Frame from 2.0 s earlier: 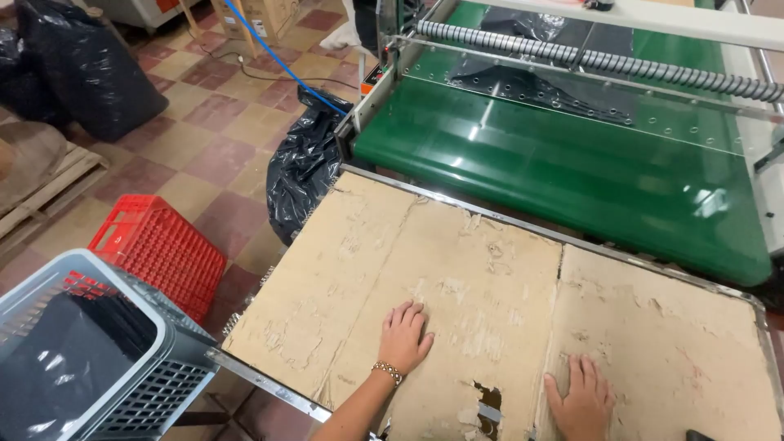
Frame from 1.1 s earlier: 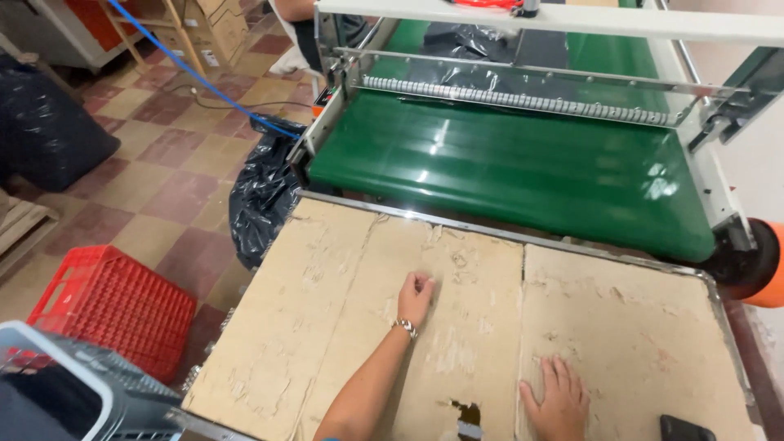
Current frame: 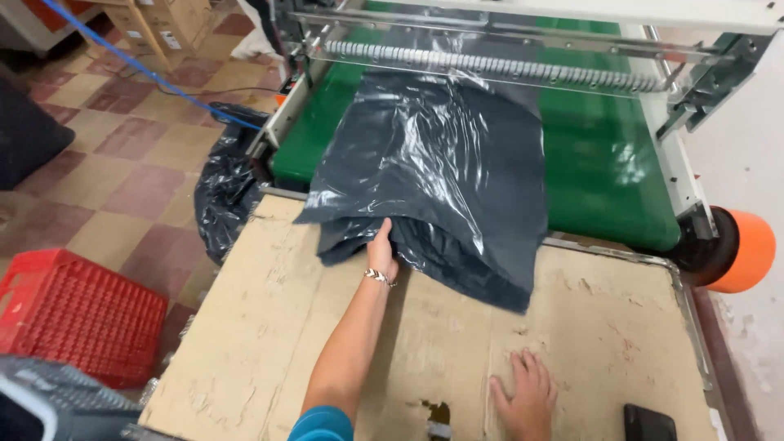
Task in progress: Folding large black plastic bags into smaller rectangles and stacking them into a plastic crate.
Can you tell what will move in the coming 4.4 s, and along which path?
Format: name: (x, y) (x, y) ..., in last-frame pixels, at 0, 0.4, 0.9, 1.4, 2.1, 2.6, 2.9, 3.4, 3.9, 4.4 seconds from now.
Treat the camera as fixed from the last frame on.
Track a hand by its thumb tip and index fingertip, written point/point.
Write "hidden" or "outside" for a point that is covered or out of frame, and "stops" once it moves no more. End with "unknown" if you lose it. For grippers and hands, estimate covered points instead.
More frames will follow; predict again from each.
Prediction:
bunch of black plastic bags: (435, 172) (392, 247) (348, 385) outside outside outside outside outside outside (331, 439)
left hand: (389, 220)/(391, 220) (335, 331)/(332, 305) outside outside outside outside outside outside outside outside/(192, 437)
right hand: (496, 380)/(515, 356) (579, 367)/(553, 327) outside outside outside outside outside (300, 431)/(303, 422) outside outside

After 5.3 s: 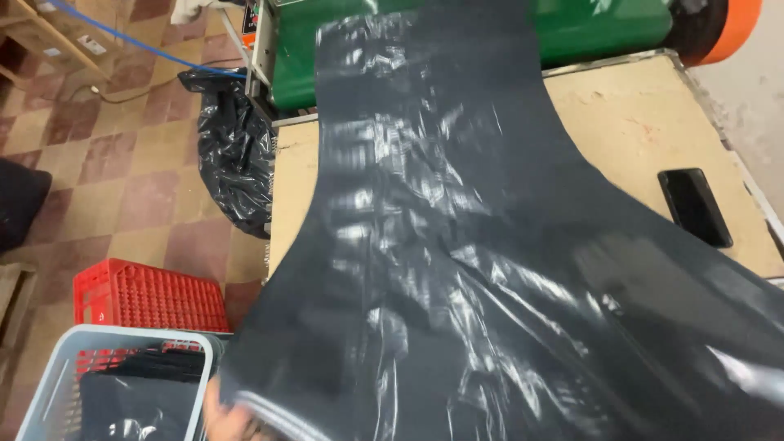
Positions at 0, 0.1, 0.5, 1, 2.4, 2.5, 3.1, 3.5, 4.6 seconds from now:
bunch of black plastic bags: (453, 245) (450, 244) (463, 151) (446, 140) (450, 176) (452, 173) (460, 166) (465, 210) (458, 196)
left hand: (257, 397)/(231, 368) (244, 413)/(221, 393) (276, 117)/(302, 113) (326, 235)/(322, 244) (427, 181)/(420, 160) (426, 167)/(417, 146) (403, 145)/(392, 125) (341, 175)/(334, 160) (321, 134)/(320, 131)
right hand: (756, 333)/(755, 333) (758, 298)/(756, 296) (675, 70)/(630, 62) (590, 205)/(594, 218) (447, 183)/(447, 156) (440, 171)/(435, 150) (529, 69)/(539, 64) (562, 131)/(556, 134) (538, 98)/(536, 94)

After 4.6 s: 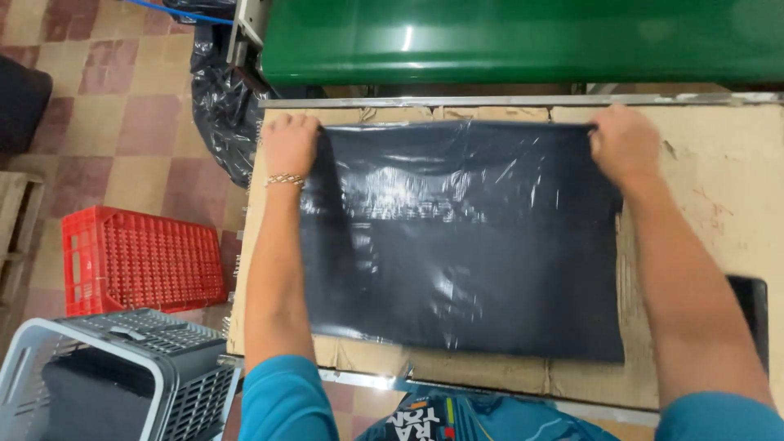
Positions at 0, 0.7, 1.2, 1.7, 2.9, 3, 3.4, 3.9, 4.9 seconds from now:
bunch of black plastic bags: (463, 239) (459, 268) (457, 270) (464, 270) (517, 302) (518, 305) (521, 303) (528, 315) outside
left hand: (312, 133)/(312, 128) (310, 315)/(307, 306) (379, 304)/(363, 268) (423, 252)/(409, 211) (425, 262)/(424, 286) (436, 284)/(430, 288) (446, 277)/(430, 282) (529, 282)/(520, 269) outside
right hand: (594, 132)/(594, 125) (596, 330)/(586, 328) (483, 309)/(508, 267) (478, 243)/(504, 210) (530, 355)/(495, 346) (511, 366)/(499, 357) (515, 372)/(516, 360) (570, 339)/(578, 324) outside

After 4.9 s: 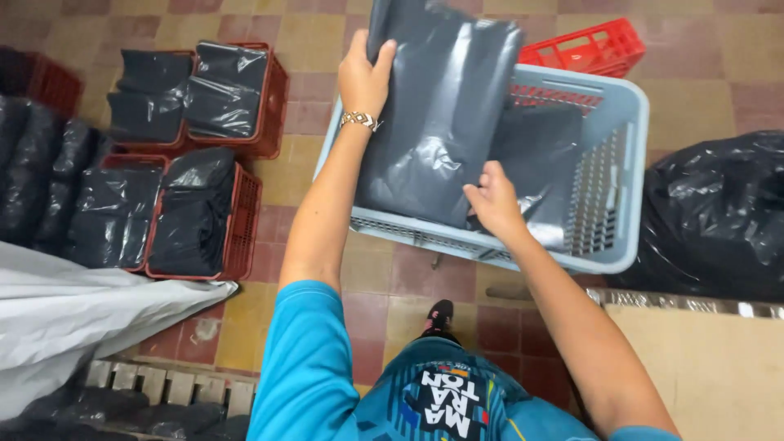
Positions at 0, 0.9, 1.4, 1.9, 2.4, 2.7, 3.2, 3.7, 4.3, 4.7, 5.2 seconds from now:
bunch of black plastic bags: (435, 116) (392, 127) (400, 138) (421, 166) stops
left hand: (390, 44)/(378, 46) (446, 108)/(400, 86) (455, 111)/(406, 85) (487, 145)/(464, 123) outside outside outside outside outside outside outside
right hand: (466, 185)/(481, 181) (347, 190)/(356, 186) (389, 202)/(387, 205) (659, 391)/(654, 375) outside outside outside outside outside outside outside

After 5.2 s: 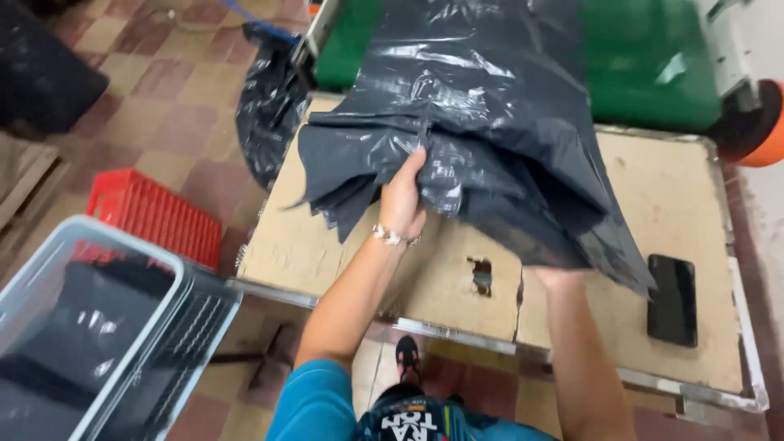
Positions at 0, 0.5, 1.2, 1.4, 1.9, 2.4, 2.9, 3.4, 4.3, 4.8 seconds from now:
bunch of black plastic bags: (472, 116) (445, 269) (359, 262) (363, 251) (377, 240) (387, 231) (389, 233) (346, 274) (421, 260) (393, 266)
left hand: (426, 148)/(421, 151) (370, 367)/(368, 379) (344, 252)/(337, 245) (349, 246)/(342, 242) (373, 248)/(367, 227) (366, 246)/(366, 238) (382, 249)/(379, 231) (281, 316)/(286, 311) (329, 261)/(307, 270) (304, 271)/(311, 272)
right hand: (570, 236)/(547, 228) (585, 329)/(604, 323) (388, 285)/(391, 277) (421, 240)/(427, 241) (433, 247)/(435, 221) (406, 239)/(411, 236) (422, 228)/(423, 224) (342, 321)/(346, 324) (554, 310)/(596, 323) (573, 349)/(574, 333)

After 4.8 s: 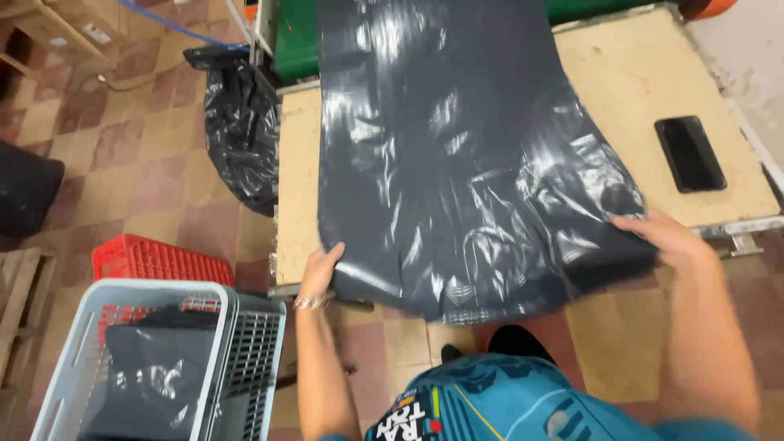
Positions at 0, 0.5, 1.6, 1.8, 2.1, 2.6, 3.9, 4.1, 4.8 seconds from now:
bunch of black plastic bags: (459, 153) (462, 164) (453, 109) (457, 133) (455, 136) (452, 135) (470, 166) (465, 179) (467, 187)
left hand: (341, 246)/(346, 247) (272, 251)/(265, 237) (325, 227)/(324, 246) (338, 254)/(330, 269) (438, 244)/(426, 216) (410, 139)/(389, 122) (364, 137)/(347, 121) (327, 157)/(318, 141) (342, 135)/(338, 123)
right hand: (618, 223)/(612, 211) (707, 113)/(707, 110) (616, 186)/(629, 196) (620, 219)/(635, 226) (472, 236)/(468, 216) (496, 126)/(502, 101) (557, 80)/(554, 79) (560, 112)/(553, 103) (529, 90)/(524, 76)

